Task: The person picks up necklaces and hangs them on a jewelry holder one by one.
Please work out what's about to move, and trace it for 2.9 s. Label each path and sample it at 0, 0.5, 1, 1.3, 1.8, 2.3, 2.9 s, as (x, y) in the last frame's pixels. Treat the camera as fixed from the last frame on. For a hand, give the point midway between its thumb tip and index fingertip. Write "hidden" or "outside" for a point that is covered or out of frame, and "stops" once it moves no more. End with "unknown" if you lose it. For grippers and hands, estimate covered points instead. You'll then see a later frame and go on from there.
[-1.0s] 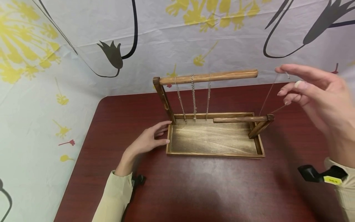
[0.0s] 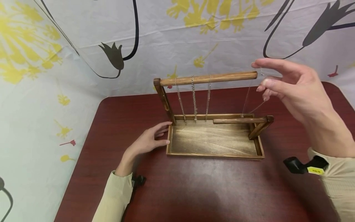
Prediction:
thin silver chain necklace: (251, 96) (240, 95) (231, 96) (225, 97) (224, 98) stops
right hand: (264, 73) (253, 76) (238, 80) (231, 83) (227, 84) (227, 83) unknown

